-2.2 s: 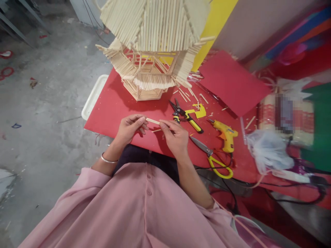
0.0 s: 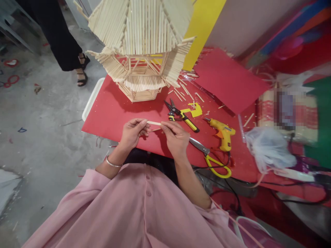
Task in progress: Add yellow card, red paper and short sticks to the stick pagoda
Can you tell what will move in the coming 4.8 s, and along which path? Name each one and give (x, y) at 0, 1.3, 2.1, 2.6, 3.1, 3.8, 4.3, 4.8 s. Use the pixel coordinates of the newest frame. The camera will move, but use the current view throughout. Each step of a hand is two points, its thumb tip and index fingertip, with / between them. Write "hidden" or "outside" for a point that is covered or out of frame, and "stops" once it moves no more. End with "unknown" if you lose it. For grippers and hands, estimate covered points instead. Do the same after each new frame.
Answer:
short wooden stick piece: (154, 123) (159, 119) (154, 116) (148, 113) (148, 114) hidden hidden hidden
yellow hot glue gun: (223, 131) (223, 131) (223, 131) (223, 130) (248, 131) (164, 102) (159, 97) (154, 98)
left hand: (148, 120)/(145, 123) (164, 122)/(157, 123) (158, 115)/(154, 120) (152, 112)/(148, 119) (151, 114)/(147, 120) (146, 104)/(146, 104) stops
right hand: (162, 124)/(159, 123) (167, 123)/(165, 120) (202, 125)/(200, 118) (221, 141)/(230, 138) (232, 139)/(236, 145) (156, 110)/(166, 108) (155, 107)/(163, 102) (155, 107)/(160, 101)

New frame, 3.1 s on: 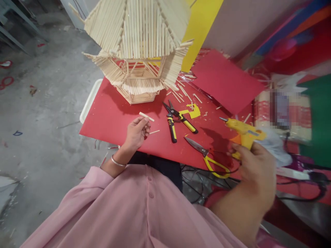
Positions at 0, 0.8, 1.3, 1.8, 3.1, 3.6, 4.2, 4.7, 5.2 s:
wooden stick pagoda: (139, 53) (139, 53) (139, 53) (139, 53) (139, 52) (137, 55) (124, 50) (145, 35) (143, 21)
short wooden stick piece: (146, 116) hidden hidden hidden (117, 118) (117, 124) (97, 114) (107, 111) (109, 109)
yellow hot glue gun: (245, 132) (161, 104) (156, 99) (151, 100) (144, 104) (138, 109) (137, 117) (158, 92) (159, 62)
left hand: (150, 116)/(146, 122) (145, 106)/(144, 106) (144, 105)/(144, 102) (144, 106)/(143, 104) (118, 118)/(120, 124) (118, 124)/(121, 129) (98, 115)/(104, 119) (108, 111)/(112, 117) (110, 110)/(113, 115)
right hand: (230, 140)/(234, 146) (155, 112)/(165, 110) (153, 109)/(161, 104) (154, 109)/(159, 103) (142, 110)/(145, 107) (137, 113)/(143, 111) (135, 124)/(141, 116) (149, 103)/(155, 102) (151, 80)/(157, 81)

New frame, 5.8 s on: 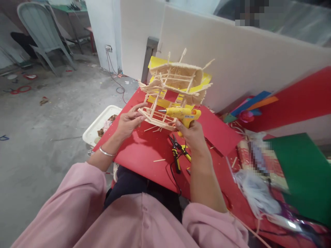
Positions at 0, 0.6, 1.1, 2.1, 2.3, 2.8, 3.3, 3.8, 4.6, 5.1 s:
short wooden stick piece: (144, 114) (156, 110) (157, 116) (159, 121) stops
yellow hot glue gun: (184, 114) (184, 119) (193, 126) (182, 142) (182, 142) (185, 142) (193, 145) (179, 142) (190, 144) (181, 143)
left hand: (148, 118)/(144, 121) (161, 112)/(153, 116) (159, 118)/(154, 122) (160, 123)/(158, 126) stops
right hand: (174, 121)/(173, 121) (174, 125)/(175, 125) (181, 130)/(181, 133) (179, 147)/(185, 145) (180, 147)/(185, 145) (182, 149)/(187, 145) (189, 151)/(195, 149) (177, 149)/(182, 146) (187, 152)/(193, 148) (180, 151)/(185, 147)

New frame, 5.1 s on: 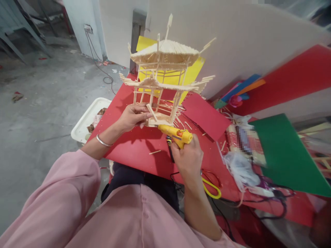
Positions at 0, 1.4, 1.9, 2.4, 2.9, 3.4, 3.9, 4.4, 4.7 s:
yellow hot glue gun: (177, 134) (190, 136) (174, 135) (191, 142) (211, 150) (208, 153) stops
right hand: (175, 142)/(180, 138) (188, 145)/(191, 140) (173, 144)/(175, 138) (183, 145)/(189, 145) (214, 148)/(209, 158) (163, 127)/(164, 125) (158, 121)/(156, 119) (156, 121)/(157, 117) (159, 118)/(157, 117)

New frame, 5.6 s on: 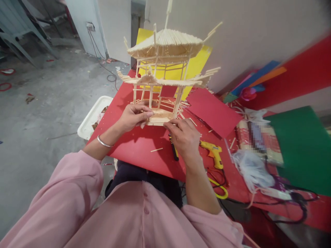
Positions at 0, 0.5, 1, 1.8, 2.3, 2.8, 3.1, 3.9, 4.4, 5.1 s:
wooden stick pagoda: (162, 77) (162, 77) (162, 76) (162, 76) (163, 76) (163, 76) (163, 75) (164, 75) (164, 80) (163, 87)
left hand: (155, 114)/(151, 117) (155, 113)/(152, 117) (155, 113)/(152, 117) (155, 114)/(152, 116) (154, 114)/(151, 117) (154, 115)/(151, 118) (154, 116)/(151, 118) (154, 115)/(150, 119) (154, 122)/(151, 124) (126, 117)/(123, 116)
right hand: (169, 125)/(164, 124) (171, 125)/(163, 124) (172, 125)/(164, 124) (156, 132)/(158, 126) (162, 129)/(158, 125) (163, 126)/(159, 124) (164, 126)/(158, 125) (164, 127)/(159, 125) (179, 118)/(179, 112) (175, 121)/(171, 121)

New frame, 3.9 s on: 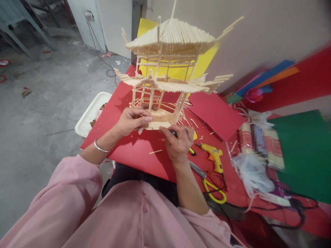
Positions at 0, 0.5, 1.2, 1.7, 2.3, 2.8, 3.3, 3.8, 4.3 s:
wooden stick pagoda: (166, 74) (166, 80) (164, 87) (164, 87) (163, 85) stops
left hand: (154, 119)/(150, 122) (154, 127)/(151, 127) (124, 118)/(121, 117) (127, 122)/(128, 121) (154, 139)/(151, 137) (155, 139)/(152, 137) (155, 139)/(152, 137) (155, 145)/(151, 135) (151, 146)/(152, 134)
right hand: (164, 130)/(159, 127) (181, 121)/(180, 114) (176, 124)/(172, 124) (172, 125)/(169, 127) (169, 125)/(166, 125) stops

